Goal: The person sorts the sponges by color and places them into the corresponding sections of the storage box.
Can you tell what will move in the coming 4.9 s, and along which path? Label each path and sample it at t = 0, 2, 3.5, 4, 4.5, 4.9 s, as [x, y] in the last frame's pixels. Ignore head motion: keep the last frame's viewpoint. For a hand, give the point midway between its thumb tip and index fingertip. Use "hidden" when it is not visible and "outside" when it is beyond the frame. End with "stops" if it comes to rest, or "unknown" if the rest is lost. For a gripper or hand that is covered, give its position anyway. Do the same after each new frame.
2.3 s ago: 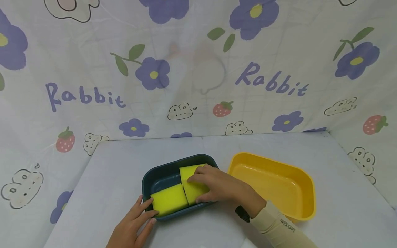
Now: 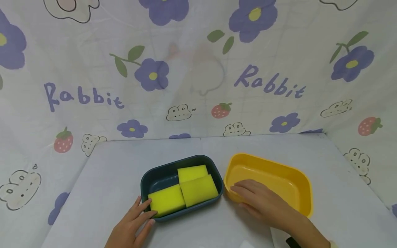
white sponge: hidden hidden hidden hidden [204, 245] [212, 241]
right hand: [234, 191] [282, 209] stops

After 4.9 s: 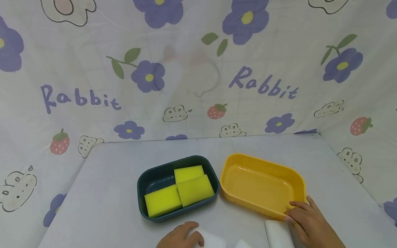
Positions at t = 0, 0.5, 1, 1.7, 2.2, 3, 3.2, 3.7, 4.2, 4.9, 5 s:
white sponge: [208, 240] [211, 229] [217, 211] [235, 191] [240, 186] [239, 189] [239, 191] [243, 193] stops
left hand: [209, 241] [208, 223] [214, 210] [231, 188] [232, 182] [236, 185] stops

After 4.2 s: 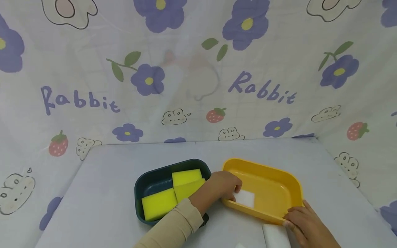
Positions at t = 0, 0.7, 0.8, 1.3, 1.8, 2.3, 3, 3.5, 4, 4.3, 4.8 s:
left hand: [235, 191] [237, 189] [236, 188] [241, 187] [244, 191] [257, 212] outside outside outside outside unknown

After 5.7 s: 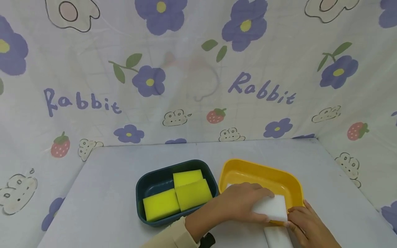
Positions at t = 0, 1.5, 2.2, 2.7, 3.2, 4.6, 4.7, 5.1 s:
white sponge: [269, 208] [277, 200] [280, 200] [278, 201] [276, 203] stops
left hand: [269, 201] [273, 196] [276, 195] [269, 190] [260, 196] [262, 197] [262, 196] [260, 193]

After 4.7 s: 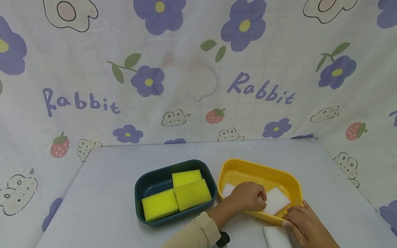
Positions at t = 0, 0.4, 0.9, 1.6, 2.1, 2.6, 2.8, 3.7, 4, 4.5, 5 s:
white sponge: [277, 238] [277, 238] [277, 238] [277, 238] [277, 238] [285, 237] [287, 238] hidden hidden hidden [279, 244]
left hand: [261, 196] [259, 193] [264, 197] [280, 234] outside outside outside outside [281, 247] [275, 246] [275, 237]

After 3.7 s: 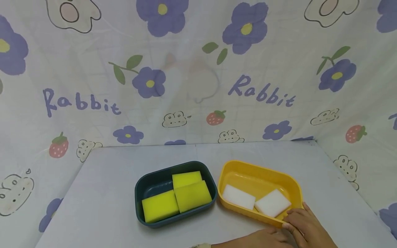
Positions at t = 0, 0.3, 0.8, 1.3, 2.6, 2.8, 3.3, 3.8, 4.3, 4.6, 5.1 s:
white sponge: hidden hidden hidden [282, 246] [262, 199] [260, 195] [257, 188] [255, 185] [254, 185] [257, 186] [259, 186]
left hand: outside outside outside [276, 239] [258, 190] [257, 187] [251, 182] stops

